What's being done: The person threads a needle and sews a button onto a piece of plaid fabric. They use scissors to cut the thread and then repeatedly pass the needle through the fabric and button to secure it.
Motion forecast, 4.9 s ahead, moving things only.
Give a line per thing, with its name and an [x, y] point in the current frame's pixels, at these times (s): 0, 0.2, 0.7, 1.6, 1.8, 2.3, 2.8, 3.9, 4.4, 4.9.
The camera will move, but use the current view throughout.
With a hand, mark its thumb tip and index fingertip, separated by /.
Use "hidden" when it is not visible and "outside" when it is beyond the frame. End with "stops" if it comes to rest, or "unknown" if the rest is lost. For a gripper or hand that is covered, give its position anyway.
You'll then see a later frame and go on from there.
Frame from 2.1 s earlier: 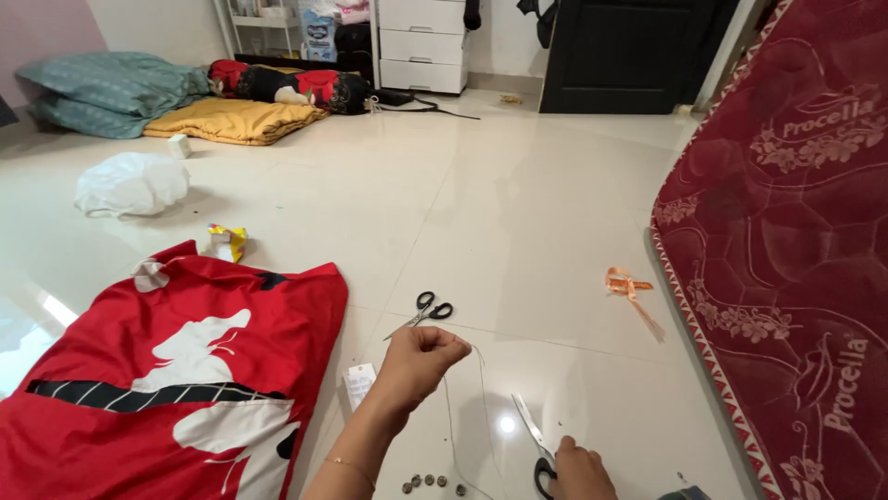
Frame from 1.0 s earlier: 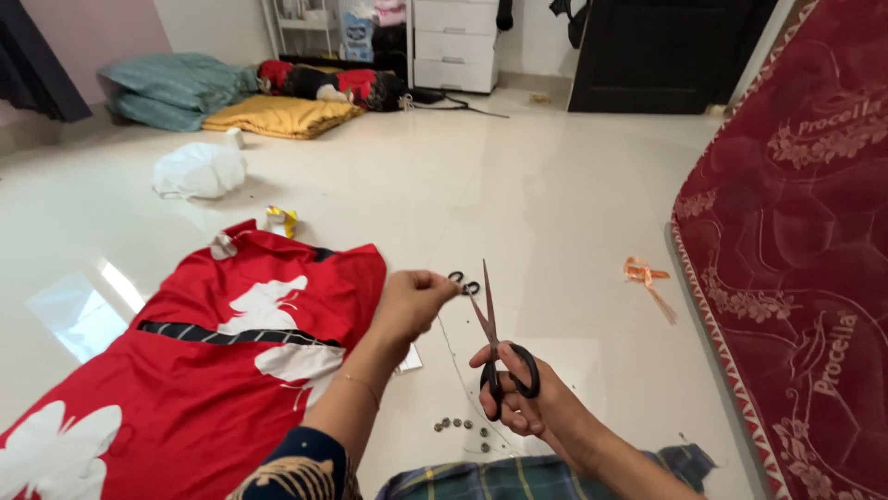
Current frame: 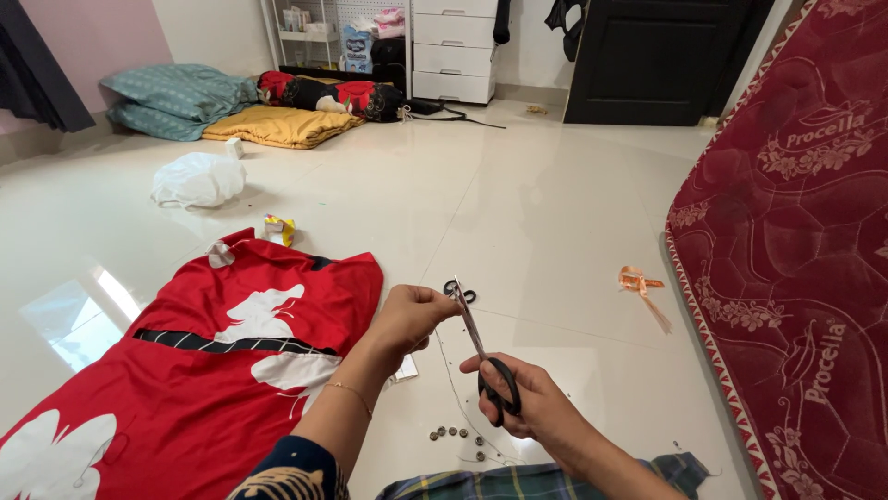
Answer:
large black-handled scissors: [483, 356] [485, 357] [547, 420] [533, 473] stops
needle with dark thread: [444, 353] [446, 352] [459, 334] [392, 305] [410, 308] [437, 359] [439, 365] [473, 375] [447, 291] [476, 325]
left hand: [458, 305]/[455, 318] [459, 305]/[457, 317] [449, 245]/[447, 258] [280, 169]/[282, 182] [276, 176]/[277, 185] [441, 307]/[443, 320] [444, 308]/[446, 317] [458, 311]/[448, 318] [426, 277]/[431, 280] [357, 339]/[353, 343]
right hand: [487, 360]/[462, 373] [483, 362]/[462, 375] [547, 448]/[554, 432] [494, 421]/[496, 432] [527, 409]/[541, 434] [473, 318]/[462, 314] [458, 302]/[455, 311] [468, 309]/[464, 312] [470, 314]/[463, 310] [475, 324]/[475, 340]

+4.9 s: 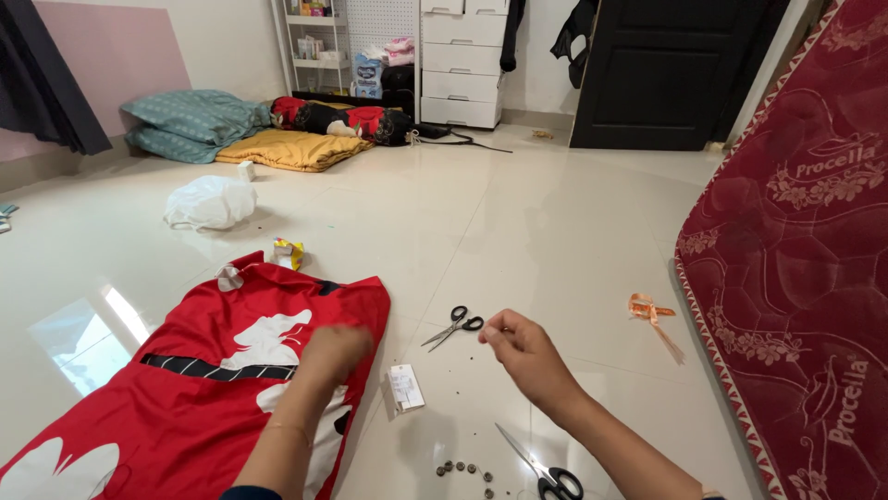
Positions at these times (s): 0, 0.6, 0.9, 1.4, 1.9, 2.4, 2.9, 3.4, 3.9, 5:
needle with dark thread: [484, 331] [454, 390] [444, 394] [450, 361] [464, 379] [466, 373] [467, 372] [487, 396] [467, 374] [487, 406]
left hand: [367, 342]/[363, 347] [455, 355]/[459, 361] [458, 358]/[452, 364] [450, 339]/[448, 344] [461, 350]/[457, 350] [469, 343]/[462, 340] [470, 336]/[462, 334] [471, 328]/[462, 324] [473, 343]/[468, 333] [446, 315]/[458, 328]
right hand: [484, 330]/[483, 346] [463, 351]/[471, 361] [468, 341]/[474, 333] [451, 366]/[439, 372] [475, 343]/[473, 350] [480, 343]/[476, 344] [480, 340]/[472, 345] [488, 335]/[478, 342] [485, 335]/[475, 342] [475, 367]/[489, 353]

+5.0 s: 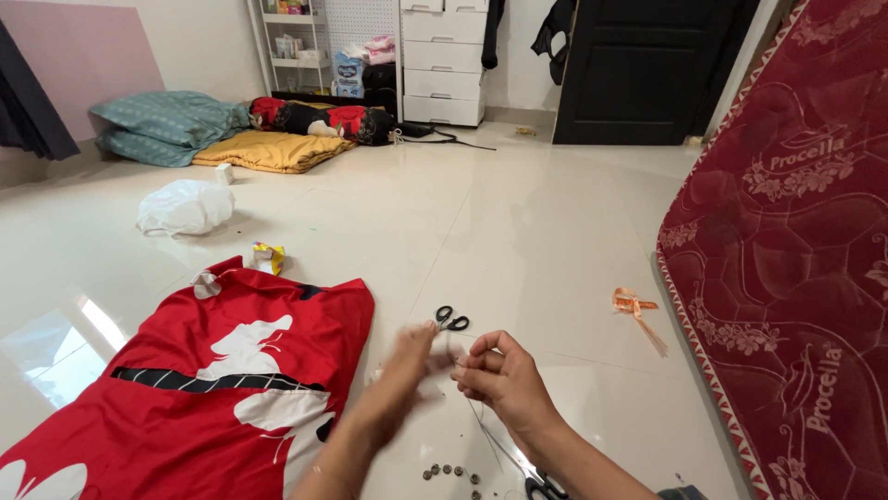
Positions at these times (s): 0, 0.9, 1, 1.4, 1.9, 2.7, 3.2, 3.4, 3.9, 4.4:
large black-handled scissors: [533, 475] [533, 475] [533, 475] [533, 475] [533, 475] [533, 475] [531, 459] [537, 457] [513, 454] [442, 425]
needle with dark thread: [475, 411] [458, 366] [465, 375] [453, 384] [468, 394] [474, 421] [470, 411] [460, 397] [435, 380] [413, 377]
left hand: [431, 320]/[444, 332] [408, 381]/[414, 406] [420, 400]/[425, 427] [444, 370]/[468, 391] [455, 405]/[451, 412] [463, 418]/[455, 431] [461, 399]/[460, 415] [447, 380]/[448, 390] [424, 365]/[426, 377] [405, 359]/[406, 367]
right hand: [461, 371]/[476, 357] [511, 349]/[502, 341] [507, 346]/[498, 340] [474, 352]/[465, 350] [500, 370]/[492, 366] [507, 403]/[508, 385] [546, 484]/[539, 468] [558, 495]/[551, 471] [517, 479]/[513, 468] [449, 434]/[438, 446]

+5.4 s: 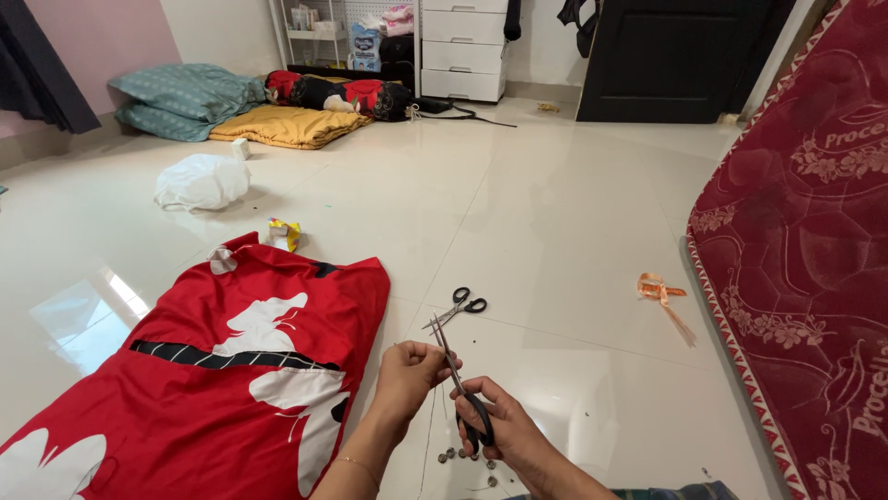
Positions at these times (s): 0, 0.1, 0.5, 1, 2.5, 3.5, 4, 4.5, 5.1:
large black-handled scissors: [461, 389] [462, 389] [504, 399] [549, 435] stops
needle with dark thread: [436, 393] [437, 393] [430, 417] [432, 437] [473, 404] [455, 415] [455, 415] [455, 415] hidden
small dark button: [479, 454] [479, 454] [479, 454] [479, 454] hidden [494, 447] [489, 450] [472, 430] [442, 395]
green plaid fabric: [666, 493] [666, 493] [666, 493] [666, 493] [666, 493] [455, 463] [440, 479] [408, 486] outside
left hand: [439, 346]/[441, 357] [438, 346]/[442, 358] [435, 349]/[441, 356] [444, 314]/[445, 329] [430, 475]/[412, 465] outside/[352, 488] outside [384, 461]/[389, 461] [438, 443]/[415, 411]
right hand: [456, 390]/[452, 401] [454, 392]/[453, 403] [508, 418]/[512, 404] [442, 405]/[429, 418] [445, 463]/[443, 441] [492, 456]/[502, 449] [486, 454]/[499, 451] [423, 436]/[427, 446] [452, 396]/[447, 399]

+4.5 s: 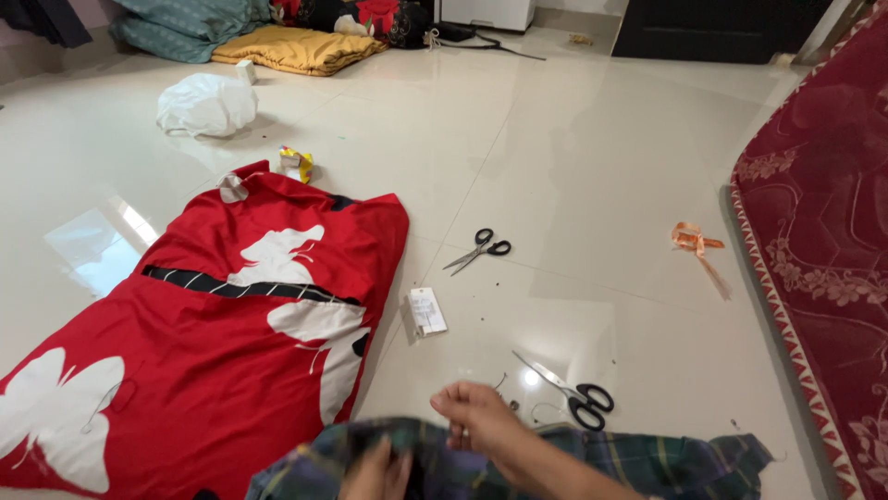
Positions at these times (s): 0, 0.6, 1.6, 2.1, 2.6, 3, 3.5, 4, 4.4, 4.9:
small dark button: [488, 396] [463, 362] [505, 393] [530, 351] [490, 407] [486, 412] [482, 418] [475, 421] [467, 412] [472, 414]
green plaid fabric: [451, 465] [479, 491] [473, 489] [488, 499] [480, 480] stops
left hand: [390, 421]/[396, 421] [459, 409]/[432, 373] [443, 390]/[446, 373] [473, 433]/[487, 371] [463, 423]/[428, 346] [463, 418]/[423, 345] [467, 433]/[428, 341] [470, 422]/[423, 344] [459, 414]/[407, 341] [466, 416]/[412, 338]
right hand: [435, 399]/[438, 409] [477, 359]/[470, 362] [510, 390]/[501, 397] [541, 345]/[523, 359] [501, 404]/[493, 414] [495, 410]/[491, 423] [490, 415]/[503, 427] [484, 414]/[501, 429] [537, 378]/[499, 375] [505, 388]/[510, 387]

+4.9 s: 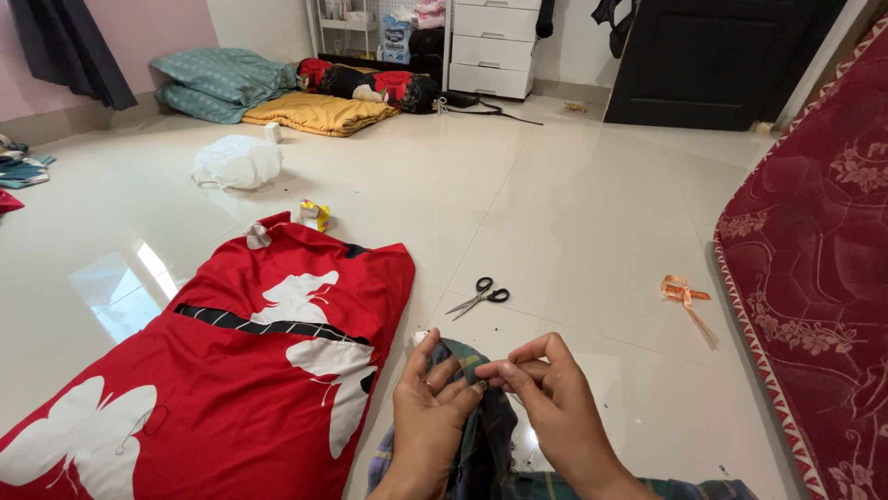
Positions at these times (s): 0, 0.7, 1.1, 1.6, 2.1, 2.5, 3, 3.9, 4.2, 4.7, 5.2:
green plaid fabric: [486, 437] [484, 438] [482, 442] [484, 442] [483, 441] [480, 442] [485, 457] [462, 423] [462, 427] [470, 428] [472, 427]
left hand: [477, 388]/[434, 329] [475, 384]/[429, 332] [476, 388]/[430, 338] [479, 383]/[425, 335] [471, 380]/[424, 338] [473, 373]/[425, 332] [476, 353]/[440, 323] [460, 313]/[464, 304] [462, 317]/[453, 304] [476, 327]/[472, 321] [476, 324]/[474, 314]
right hand: [508, 362]/[512, 364] [493, 378]/[496, 378] [489, 395]/[491, 390] [490, 386]/[484, 380] [496, 399]/[486, 368] [488, 404]/[495, 342] [481, 380]/[479, 340] [486, 308]/[472, 308] [487, 320]/[474, 324] [491, 320]/[478, 324] [494, 321]/[479, 318]

